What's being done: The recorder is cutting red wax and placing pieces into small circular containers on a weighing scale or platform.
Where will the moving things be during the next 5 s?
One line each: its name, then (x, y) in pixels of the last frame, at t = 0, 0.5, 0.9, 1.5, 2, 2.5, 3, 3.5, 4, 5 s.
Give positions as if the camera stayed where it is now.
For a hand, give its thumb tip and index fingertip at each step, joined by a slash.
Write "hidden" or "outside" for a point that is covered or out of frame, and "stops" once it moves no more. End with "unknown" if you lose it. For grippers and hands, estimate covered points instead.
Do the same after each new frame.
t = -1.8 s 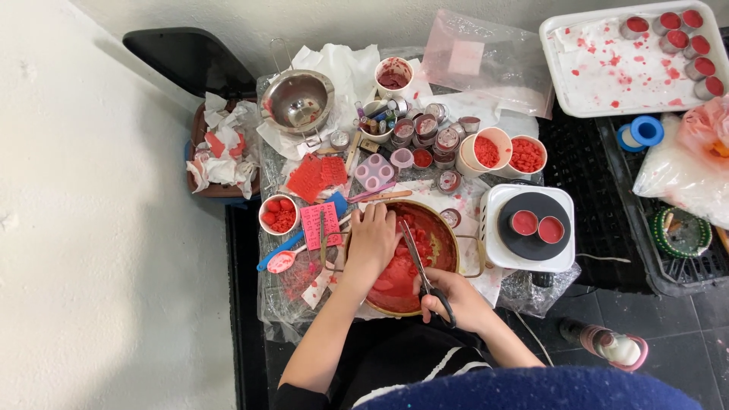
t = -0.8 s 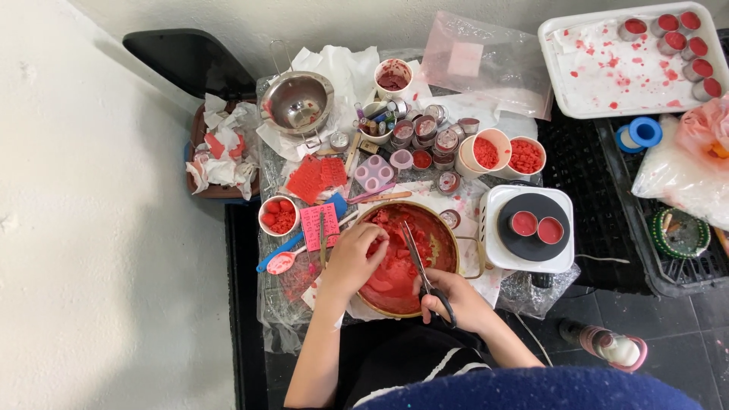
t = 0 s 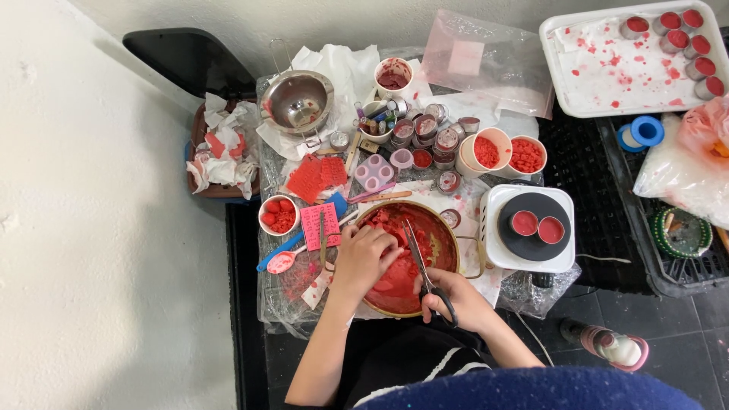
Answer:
black-handled scissors: (425, 276) (424, 276) (425, 276) (423, 276) (425, 276) (422, 276) (421, 277) (420, 279) (432, 271) (453, 267)
left hand: (399, 250)/(392, 246) (387, 240)/(390, 229) (404, 248)/(392, 227) (389, 247)/(384, 216) (406, 254)/(384, 206) (408, 251)/(380, 207) (404, 249)/(379, 215) (399, 251)/(380, 218) (385, 248)/(383, 232) (405, 259)/(395, 254)
right hand: (423, 301)/(418, 293) (423, 301)/(418, 293) (422, 300)/(417, 293) (419, 301)/(416, 292) (435, 307)/(416, 293) (415, 299)/(418, 299) (414, 299)/(418, 298) (413, 303)/(418, 300) (437, 288)/(419, 287) (464, 279)/(434, 278)

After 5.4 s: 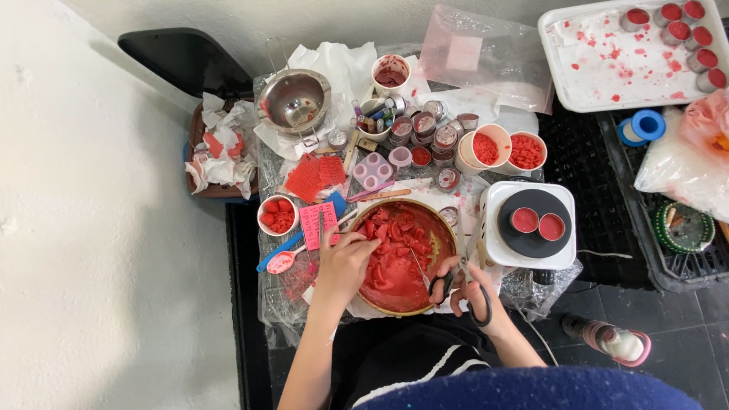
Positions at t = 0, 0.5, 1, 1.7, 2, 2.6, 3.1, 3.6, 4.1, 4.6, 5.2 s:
black-handled scissors: (464, 265) (454, 266) (435, 271) (432, 281) (423, 283) (426, 282) (418, 285) (423, 285) (417, 288) stops
left hand: (371, 254)/(377, 243) (365, 255)/(362, 244) (370, 270)/(369, 256) (380, 246)/(387, 235) (398, 251)/(391, 244) (388, 247)/(385, 243) (393, 247)/(388, 244) (374, 243)/(371, 243) (397, 252)/(397, 240) (377, 242)/(371, 242) (367, 254)/(358, 243)
right hand: (478, 282)/(440, 272) (459, 286)/(437, 279) (431, 294)/(423, 287) (436, 309)/(421, 298) (418, 313)/(418, 304) (434, 317)/(422, 305) (412, 314)/(419, 312) (427, 312)/(420, 308) (420, 316)/(418, 312) stops

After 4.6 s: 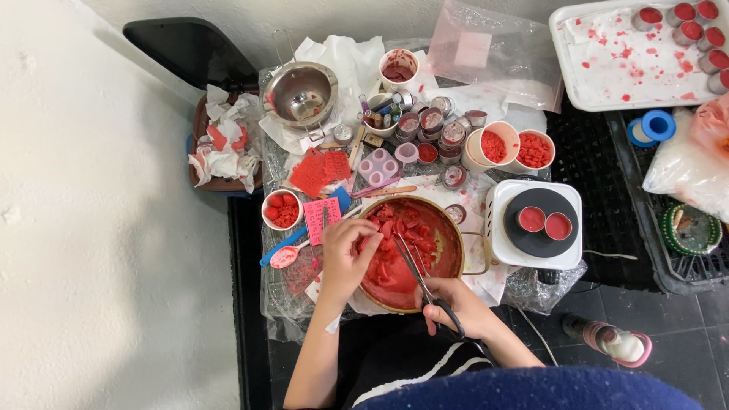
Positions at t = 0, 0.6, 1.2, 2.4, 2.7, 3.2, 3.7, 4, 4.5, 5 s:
left hand: (382, 238)/(375, 237) (371, 250)/(362, 238) (365, 239)/(364, 233) (394, 242)/(393, 219) (399, 246)/(385, 234) (390, 242)/(379, 228) (400, 250)/(389, 236) (399, 248)/(387, 234) (391, 253)/(393, 241) (403, 254)/(397, 249)
right hand: (424, 312)/(421, 308) (423, 310)/(420, 305) (422, 310)/(419, 307) (426, 308)/(419, 303) (437, 299)/(422, 300) (419, 301)/(415, 296) (412, 299)/(417, 301) (412, 299)/(419, 305) (428, 305)/(418, 301) (427, 304)/(418, 301)

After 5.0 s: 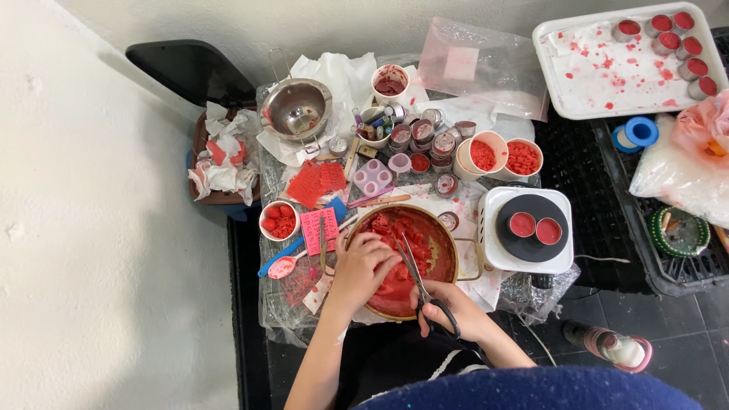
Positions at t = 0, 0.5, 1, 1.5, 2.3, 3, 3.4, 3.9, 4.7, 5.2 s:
black-handled scissors: (419, 284) (418, 284) (416, 282) (428, 269) (393, 263) (319, 224) (328, 237) stops
thin metal tool: hidden hidden hidden (414, 268) (416, 284) (417, 298) (529, 256) (587, 256) (591, 253) (607, 255)
left hand: (400, 261)/(393, 256) (392, 261)/(395, 256) (394, 261)/(392, 250) (392, 273)/(392, 251) (408, 304)/(393, 246) (332, 245)/(317, 221) (397, 252)/(378, 222) (415, 263)/(381, 220) stops
right hand: (424, 309)/(416, 308) (421, 308)/(416, 308) (415, 305)/(412, 307) (426, 282)/(415, 288) (386, 302)/(384, 265) (424, 298)/(412, 295) (522, 251)/(512, 244) (582, 251)/(570, 246) (587, 247)/(573, 242) (616, 254)/(606, 249)

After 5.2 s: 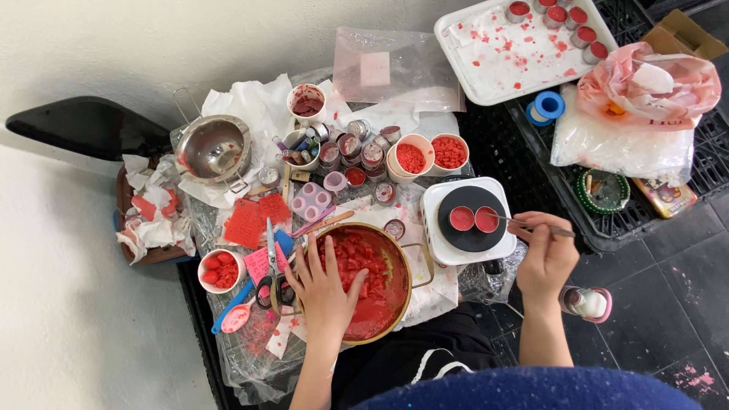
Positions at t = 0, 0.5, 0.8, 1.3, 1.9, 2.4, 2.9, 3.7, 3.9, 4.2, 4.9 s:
right hand: (541, 223)/(532, 220) (542, 223)/(532, 220) (542, 226)/(531, 224) (545, 226)/(534, 223) (554, 230)/(542, 226) (551, 224)/(540, 220) (546, 223)/(535, 219) (552, 227)/(542, 221) (548, 230)/(538, 225) (544, 233)/(534, 228) (536, 226)/(526, 222)

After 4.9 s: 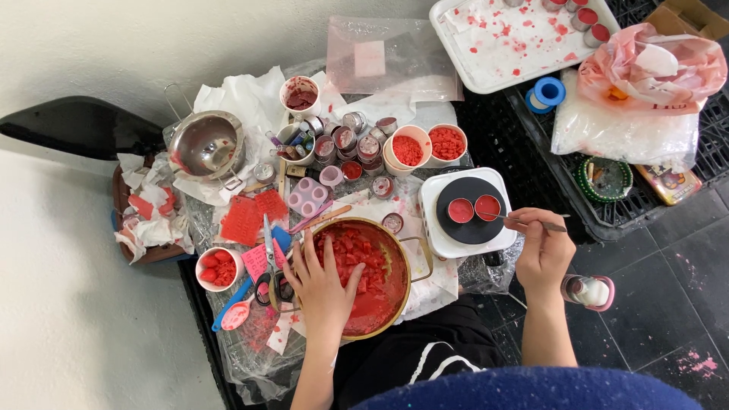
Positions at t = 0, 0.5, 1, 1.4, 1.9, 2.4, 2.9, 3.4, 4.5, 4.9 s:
right hand: (535, 219)/(525, 215) (534, 214)/(524, 209) (538, 214)/(529, 209) (543, 214)/(534, 209) (542, 216)/(532, 211) (541, 219)/(532, 216) (548, 217)/(537, 213) (550, 219)/(540, 215) (535, 228)/(525, 223) (526, 226)/(518, 222)

